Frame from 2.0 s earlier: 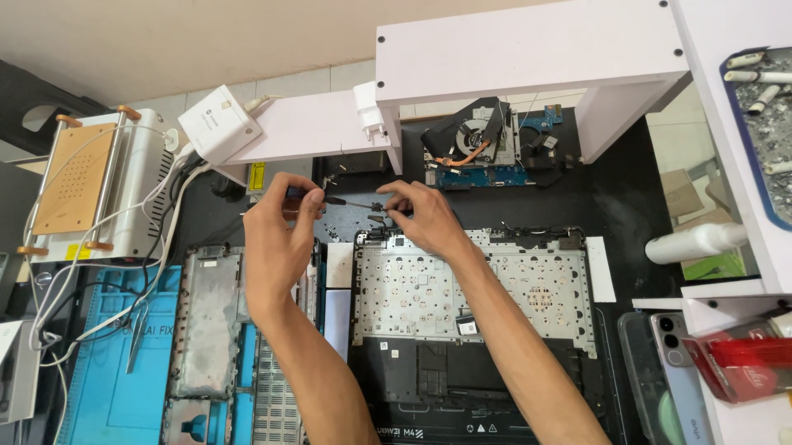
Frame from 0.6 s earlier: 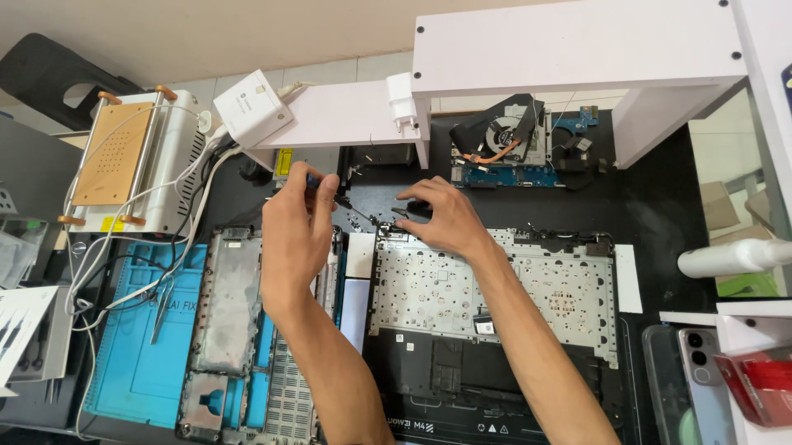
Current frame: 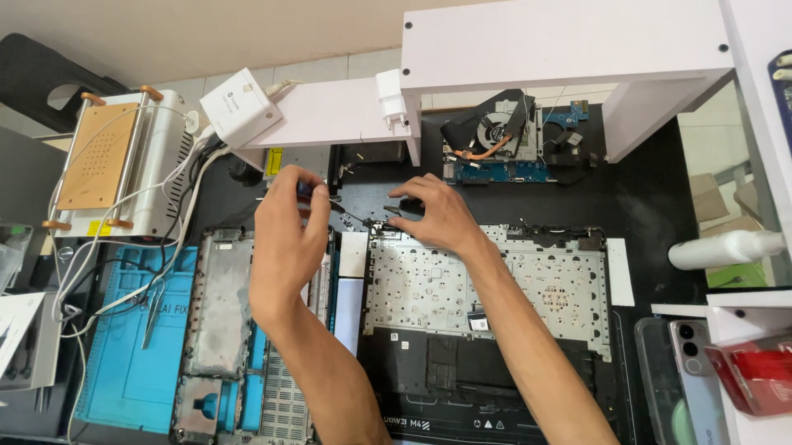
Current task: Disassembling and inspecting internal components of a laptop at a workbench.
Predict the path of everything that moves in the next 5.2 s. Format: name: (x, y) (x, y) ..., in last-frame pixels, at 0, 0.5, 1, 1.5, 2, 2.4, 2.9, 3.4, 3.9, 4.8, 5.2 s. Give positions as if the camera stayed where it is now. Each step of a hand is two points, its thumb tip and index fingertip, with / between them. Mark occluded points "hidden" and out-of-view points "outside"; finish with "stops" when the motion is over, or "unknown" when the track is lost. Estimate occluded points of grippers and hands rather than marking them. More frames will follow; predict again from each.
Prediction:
black precision screwdriver: (332, 205) (331, 206) (330, 210) (334, 212) (344, 216) (342, 221) (343, 222) (340, 225) (339, 227) hidden hidden
left hand: (321, 185)/(316, 186) (313, 184)/(305, 192) (304, 188)/(310, 186) (318, 183)/(311, 185) (329, 183)/(321, 185) (323, 202)/(313, 182) (333, 196)/(312, 189) (329, 201)/(305, 187) (326, 201)/(309, 188) (334, 206)/(310, 182) (340, 216)/(330, 177)
right hand: (390, 224)/(393, 198) (391, 224)/(394, 199) (390, 223)/(393, 198) (391, 225)/(395, 199) (391, 224)/(394, 200) (390, 224)/(393, 200) (390, 224)/(392, 199) (397, 216)/(394, 199) (398, 214)/(396, 199) (396, 209)/(396, 197) (398, 204)/(397, 197)

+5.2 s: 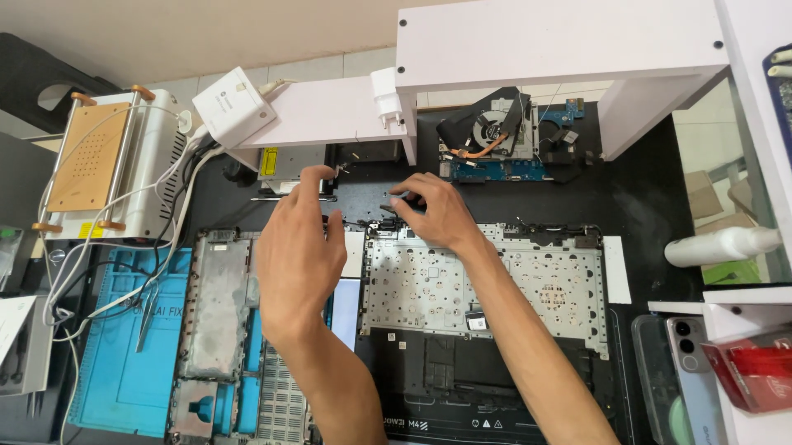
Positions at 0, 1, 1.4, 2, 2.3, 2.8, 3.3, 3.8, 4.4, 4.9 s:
black precision screwdriver: hidden hidden hidden (299, 232) (306, 220) (309, 223) (312, 217) (326, 210) stops
left hand: (335, 214)/(325, 174) (326, 215)/(315, 182) (325, 214)/(310, 182) (317, 225)/(304, 226) (299, 219)/(297, 215) (304, 219)/(300, 216) (304, 211)/(299, 210) (319, 201)/(312, 203) stops
right hand: (393, 202)/(393, 195) (430, 189)/(418, 173) (415, 203)/(406, 184) (413, 198)/(407, 185) (413, 195)/(407, 183) (414, 199)/(407, 185) (412, 197)/(405, 181) (398, 202)/(395, 189) stops

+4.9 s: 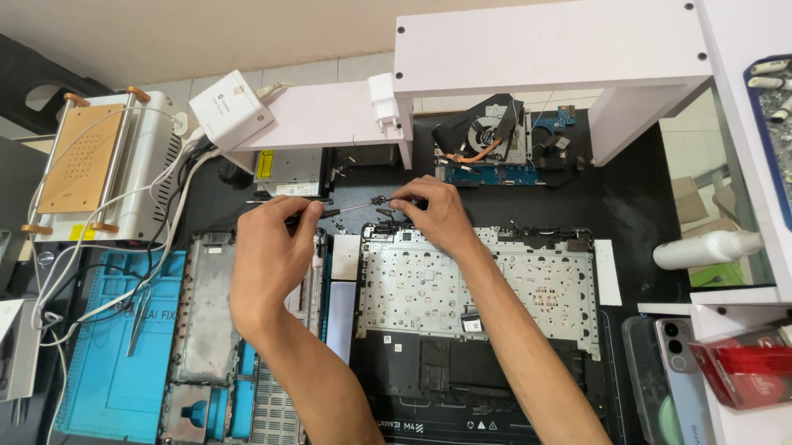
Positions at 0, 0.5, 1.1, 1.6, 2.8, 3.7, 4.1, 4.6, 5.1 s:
black precision screwdriver: (327, 214) (323, 218) (322, 216) (324, 215) (340, 190) (315, 201) (329, 201) (333, 200) (344, 201)
left hand: (318, 204)/(311, 206) (316, 208)/(309, 208) (313, 208)/(308, 211) (317, 206)/(311, 206) (330, 173)/(320, 174) (307, 179)/(297, 176) (320, 181)/(310, 179) (323, 181)/(318, 178) (336, 183)/(332, 177)
right hand: (394, 205)/(392, 198) (392, 208)/(392, 203) (393, 211)/(392, 202) (392, 209)/(392, 203) (400, 206)/(407, 200) (397, 211)/(401, 198) (398, 220)/(401, 207) stops

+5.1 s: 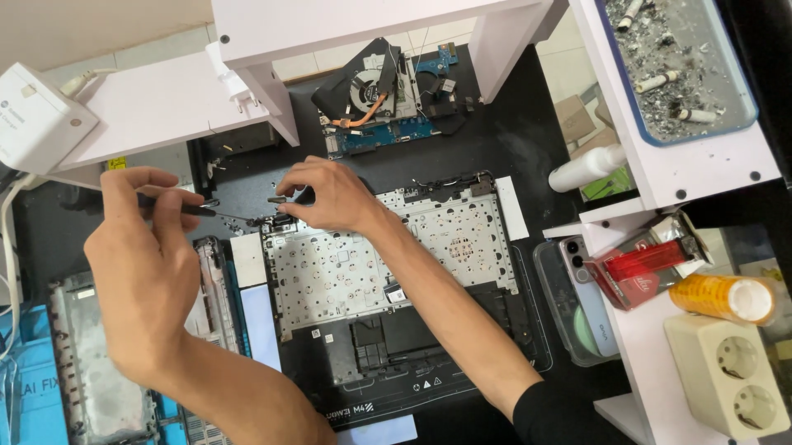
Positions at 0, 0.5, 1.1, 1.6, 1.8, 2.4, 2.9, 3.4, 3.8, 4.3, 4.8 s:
black precision screwdriver: (191, 209) (189, 206) (187, 212) (194, 217) (197, 215) (159, 246) (129, 260) (145, 252) (115, 265) (100, 266) (99, 267)
left hand: (171, 191)/(164, 184) (173, 182)/(158, 186) (169, 195)/(161, 189) (174, 199)/(169, 200) (179, 197)/(174, 198) (131, 226)/(126, 222) (99, 242)/(92, 235) (111, 232)/(99, 225) (80, 249)/(65, 240) (62, 252)/(47, 244) (60, 250)/(49, 245)
right hand: (282, 212)/(283, 196) (283, 211)/(284, 195) (281, 210)/(282, 196) (281, 211)/(282, 196) (281, 211)/(283, 197) (277, 219)/(282, 198) (273, 231)/(282, 202) (281, 229)/(293, 200) (283, 233)/(287, 204) stops

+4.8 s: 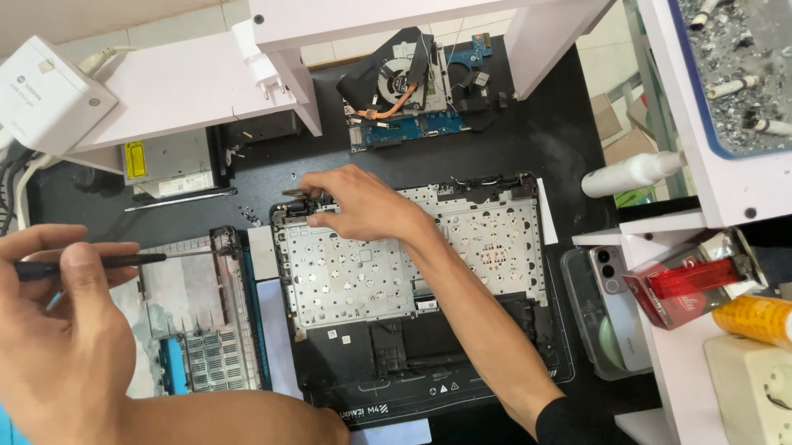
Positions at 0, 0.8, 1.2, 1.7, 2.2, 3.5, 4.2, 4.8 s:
black precision screwdriver: (121, 261) (169, 219) (211, 189) (223, 183) (214, 186) (409, 171) stops
left hand: (79, 240)/(67, 233) (137, 196)/(125, 189) (185, 171)/(173, 162) (194, 166)/(185, 158) (183, 172)/(178, 164) (376, 173)/(384, 161) (325, 198)/(317, 197) (296, 229)/(284, 214)
right hand: (310, 226)/(303, 196) (313, 227)/(302, 190) (320, 187)/(312, 174) (333, 178)/(333, 171) (336, 173)/(330, 163) (506, 162)/(511, 153) (523, 174)/(527, 173) (516, 172)/(517, 165)

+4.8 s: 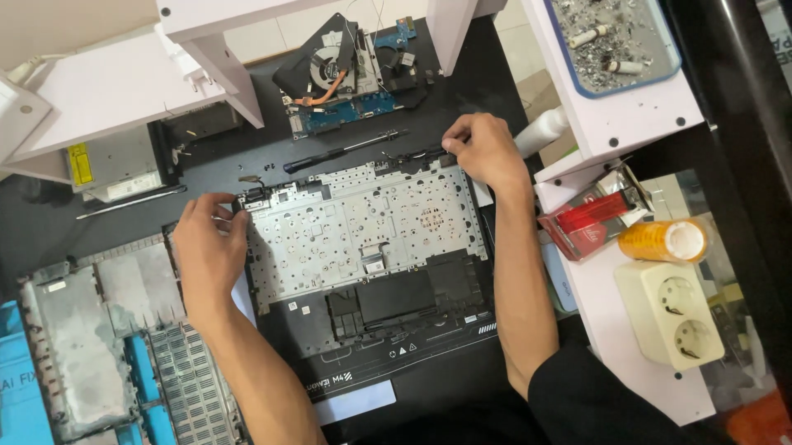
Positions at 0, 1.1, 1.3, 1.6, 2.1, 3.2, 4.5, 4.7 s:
metal bracket plate with small circuit board: (363, 69) (363, 69) (363, 69) (363, 69) (363, 69) (360, 79) (356, 100) (360, 104)
left hand: (244, 215)/(231, 202) (218, 327)/(194, 316) (220, 312)/(195, 298) (252, 266)/(234, 248) (298, 216)/(279, 185) (357, 92)/(318, 56) (328, 93)/(314, 70) (340, 97)/(319, 67)
right hand: (447, 144)/(449, 137) (430, 140)/(437, 116) (427, 141)/(436, 114) (424, 142)/(433, 112) (421, 140)/(432, 98) (425, 137)/(436, 92) stops

